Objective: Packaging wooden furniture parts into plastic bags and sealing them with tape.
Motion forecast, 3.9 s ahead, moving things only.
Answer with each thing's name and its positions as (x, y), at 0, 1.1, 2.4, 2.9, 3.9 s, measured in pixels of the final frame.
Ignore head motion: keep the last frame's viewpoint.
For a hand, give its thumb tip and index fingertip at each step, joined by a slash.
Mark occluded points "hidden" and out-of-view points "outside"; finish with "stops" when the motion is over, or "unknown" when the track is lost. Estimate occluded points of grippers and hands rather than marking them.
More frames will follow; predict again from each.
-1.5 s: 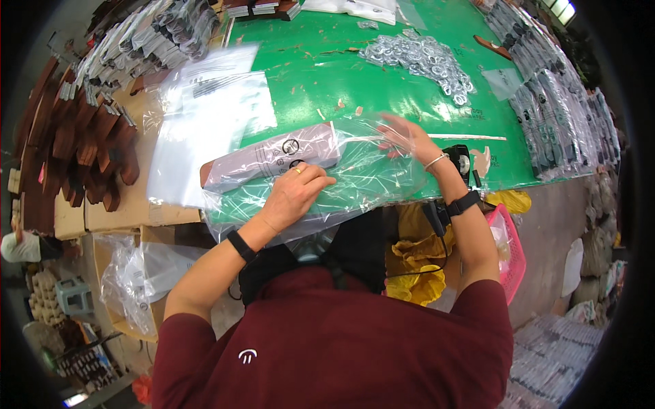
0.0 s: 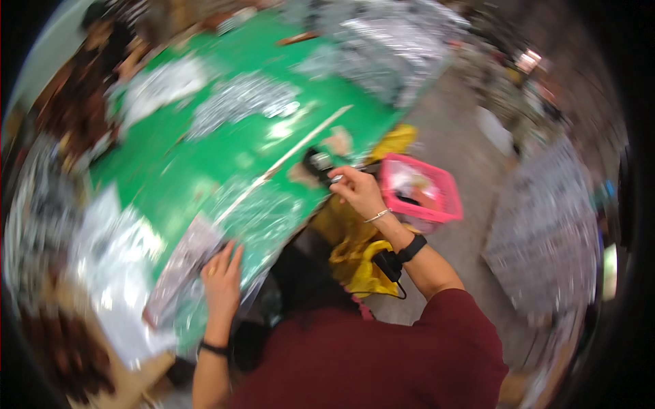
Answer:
left hand: (236, 269)/(238, 248) (249, 263)/(247, 241) stops
right hand: (338, 189)/(339, 173) (260, 176)/(269, 167) (240, 158)/(240, 157) (237, 173)/(243, 174) (201, 254)/(189, 244)

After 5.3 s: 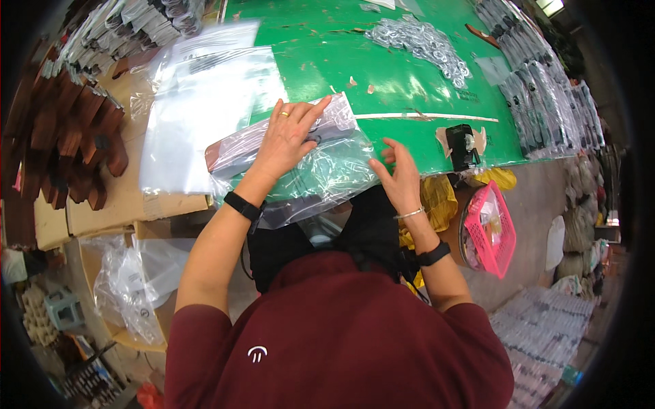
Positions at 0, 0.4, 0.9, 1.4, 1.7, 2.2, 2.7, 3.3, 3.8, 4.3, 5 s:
wooden furniture parts in a clear plastic bag: (281, 136) (281, 136) (279, 135) (276, 142) (280, 135) (289, 138) (293, 141) (292, 146) (289, 143) (287, 145) (296, 142)
left hand: (312, 143)/(328, 99) (304, 140)/(333, 103) (305, 136)/(329, 100) (302, 151)/(309, 106) (294, 210)/(296, 164) (206, 143)/(214, 135) (234, 116)/(233, 115) (324, 128)/(316, 122) (329, 116)/(319, 118) (326, 109)/(318, 118) (338, 114)/(327, 114)
right hand: (372, 162)/(381, 144) (378, 145)/(375, 129) (354, 132)/(353, 124) (330, 123)/(328, 109) (333, 117)/(331, 102) (347, 119)/(346, 105) (349, 127)/(350, 113) (348, 128)/(349, 114) (347, 124)/(353, 121) (348, 110)/(354, 116) (360, 113)/(365, 117)

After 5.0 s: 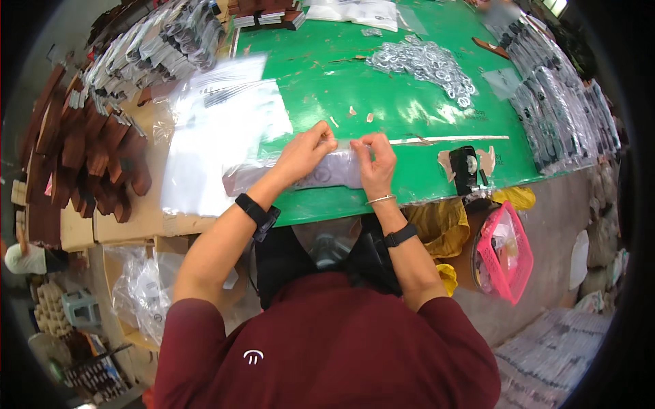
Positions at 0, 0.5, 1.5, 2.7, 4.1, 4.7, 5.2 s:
wooden furniture parts in a clear plastic bag: (297, 171) (320, 177) (318, 176) (391, 178) (379, 191) (379, 190) (385, 184)
left hand: (337, 143)/(327, 143) (358, 159)/(355, 156) (358, 175)/(369, 162) (421, 183)/(433, 171) (424, 198)/(437, 194) (424, 194)/(437, 187) (425, 189)/(440, 176)
right hand: (356, 141)/(362, 144) (381, 157)/(385, 152) (376, 148)/(373, 143) (461, 170)/(475, 168) (441, 176)/(445, 175) (443, 185)/(452, 174) (440, 184)/(453, 172)

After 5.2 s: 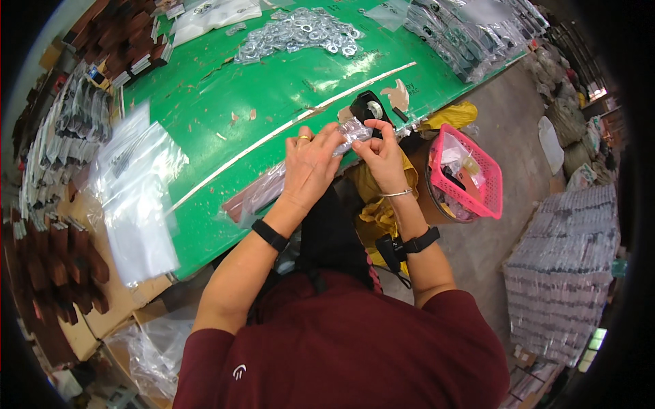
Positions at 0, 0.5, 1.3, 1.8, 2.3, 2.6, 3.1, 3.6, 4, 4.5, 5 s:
wooden furniture parts in a clear plastic bag: (295, 172) (292, 160) (279, 162) (277, 162) (280, 176) (258, 156) (268, 149) (269, 149) (268, 151) (265, 154) (260, 151)
left hand: (337, 158)/(345, 138) (331, 147)/(324, 129) (259, 219)/(223, 187) (220, 178)/(226, 170) (228, 189)/(229, 193) (236, 208)/(236, 206) (243, 213)/(244, 208) (242, 213)/(233, 194) (240, 214)/(224, 194) (245, 212)/(220, 192) (253, 208)/(225, 186)
right hand: (353, 145)/(363, 125) (357, 148)/(378, 103) (335, 147)/(314, 110) (338, 149)/(321, 116) (345, 154)/(329, 128) (312, 112)/(289, 99) (380, 129)/(394, 112) (403, 135)/(405, 126) (397, 140)/(398, 136) (301, 181)/(304, 180) (250, 192)/(260, 189)

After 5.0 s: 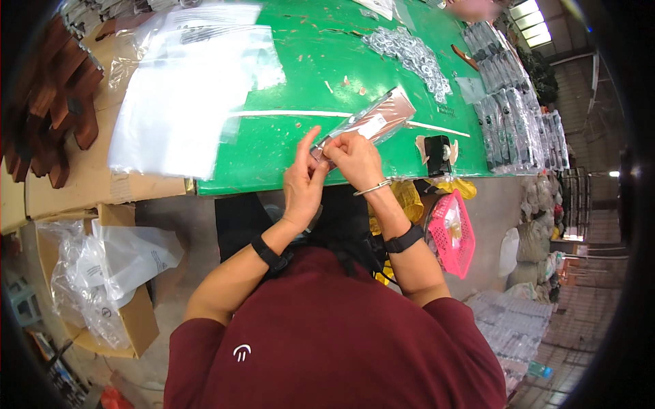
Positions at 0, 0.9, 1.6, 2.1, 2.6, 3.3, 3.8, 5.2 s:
wooden furniture parts in a clear plastic bag: (365, 125) (367, 131) (367, 130) (366, 129) (357, 127) (358, 127) (358, 126) (353, 121)
left hand: (325, 165)/(314, 130) (323, 164)/(321, 137) (312, 165)/(311, 135) (365, 154)/(385, 111) (355, 141)/(373, 114) (354, 139)/(374, 117) (358, 137)/(372, 110) (349, 113)/(355, 102)
right hand: (327, 149)/(332, 153) (339, 167)/(347, 154) (337, 171)/(345, 153) (431, 162)/(442, 161) (441, 176)/(444, 172) (432, 182)/(432, 180) (407, 168)/(405, 169) (358, 124)/(371, 123)

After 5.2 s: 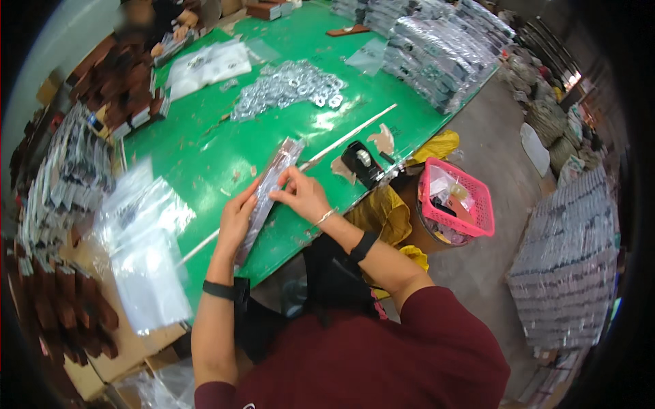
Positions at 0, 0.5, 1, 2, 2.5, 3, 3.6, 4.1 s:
wooden furniture parts in a clear plastic bag: (265, 199) (251, 222) (244, 217) (315, 250) (349, 138) (405, 94) stops
left hand: (255, 198)/(258, 182) (232, 213)/(220, 194) (252, 251)/(223, 215) (300, 281)/(298, 233) (283, 171)/(280, 104) (245, 266)/(237, 237) (205, 282)/(191, 264) (161, 355)/(154, 352)
right hand: (273, 197)/(285, 185) (260, 207)/(254, 188) (268, 250)/(262, 233) (362, 245)/(337, 190) (392, 176)/(398, 126) (415, 130)/(417, 106) (409, 105)/(410, 89) (269, 255)/(260, 253)

